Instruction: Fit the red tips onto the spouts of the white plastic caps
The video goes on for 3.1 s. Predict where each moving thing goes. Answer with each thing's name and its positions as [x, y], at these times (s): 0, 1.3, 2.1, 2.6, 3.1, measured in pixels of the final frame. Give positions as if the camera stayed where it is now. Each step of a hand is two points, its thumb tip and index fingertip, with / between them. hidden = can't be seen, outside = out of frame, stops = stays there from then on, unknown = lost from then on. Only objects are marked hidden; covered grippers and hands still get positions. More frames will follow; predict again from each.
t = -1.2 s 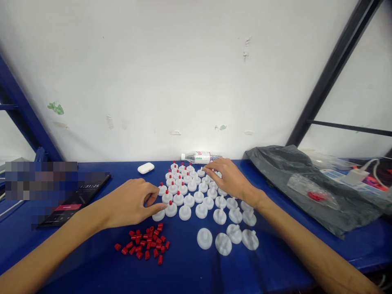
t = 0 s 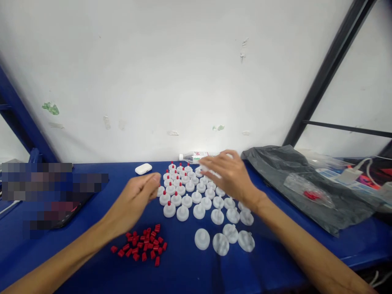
white plastic spout cap: [170, 210] [170, 207] [182, 203] [210, 166] hidden
left hand: [166, 182]/[158, 197] [170, 200]/[166, 203] [175, 200]/[172, 209] [159, 174]/[146, 189] [161, 205]/[157, 206]
right hand: [201, 172]/[197, 165] [199, 192]/[201, 189] [177, 215]/[176, 200] [204, 172]/[203, 165] [188, 201]/[187, 198]

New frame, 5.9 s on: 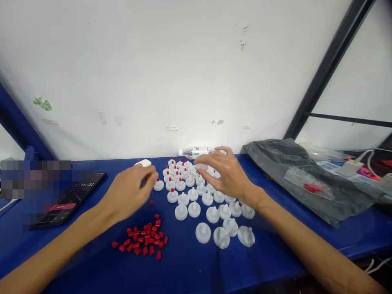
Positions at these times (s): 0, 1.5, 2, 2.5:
white plastic spout cap: [173, 196] [186, 189] [186, 194] [219, 149]
right hand: [202, 170]/[199, 164] [186, 202]/[182, 181] [183, 204]/[180, 188] [218, 153]/[216, 145]

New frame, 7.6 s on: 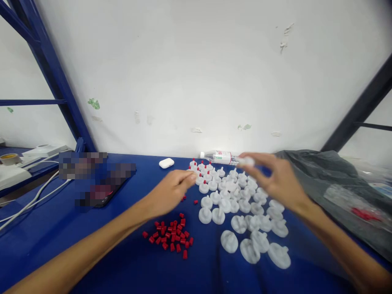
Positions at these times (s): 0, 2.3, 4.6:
right hand: [237, 169]/[233, 161] [244, 161]/[242, 155] [242, 171]/[235, 162]

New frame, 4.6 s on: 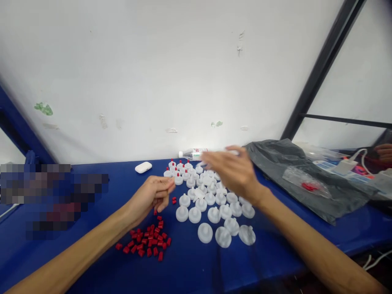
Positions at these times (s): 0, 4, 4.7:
left hand: [177, 180]/[173, 193] [175, 182]/[171, 178] [174, 187]/[172, 183]
right hand: [211, 168]/[202, 160] [219, 154]/[219, 147] [220, 160]/[217, 158]

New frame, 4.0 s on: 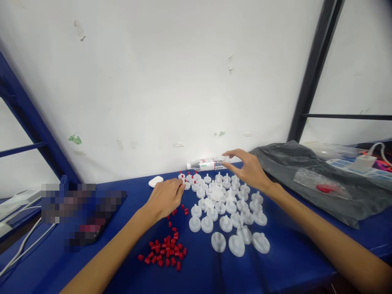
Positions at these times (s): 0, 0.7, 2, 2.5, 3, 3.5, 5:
white plastic spout cap: [225, 159] [226, 166] [227, 166] [223, 168] [229, 167] [231, 167] hidden
left hand: [187, 192]/[182, 189] [186, 198]/[184, 194] [181, 192]/[184, 197] [182, 190]/[185, 200] [183, 190]/[183, 192] [184, 192]/[182, 195] [186, 195]/[181, 195]
right hand: [224, 163]/[224, 156] [226, 168]/[223, 166] [227, 168]/[223, 164] [225, 170]/[221, 166] [229, 166]/[229, 164] [230, 165]/[231, 164] [220, 169]/[220, 171]

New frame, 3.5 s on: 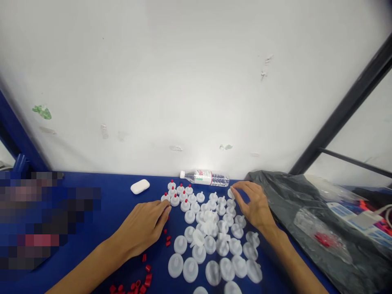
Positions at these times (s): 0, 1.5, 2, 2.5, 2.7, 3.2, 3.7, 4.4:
left hand: [171, 214]/[168, 214] [172, 216]/[166, 213] [152, 208]/[146, 209] [155, 209]/[149, 211] [159, 219]/[163, 218] [168, 238]/[162, 249] [160, 218]/[151, 235] [158, 219]/[156, 221]
right hand: [232, 190]/[232, 189] [221, 200]/[220, 200] [168, 217]/[176, 217] [184, 198]/[186, 196] [184, 213]/[182, 209] [163, 254]/[171, 232] [197, 204]/[194, 196] [184, 203]/[183, 203]

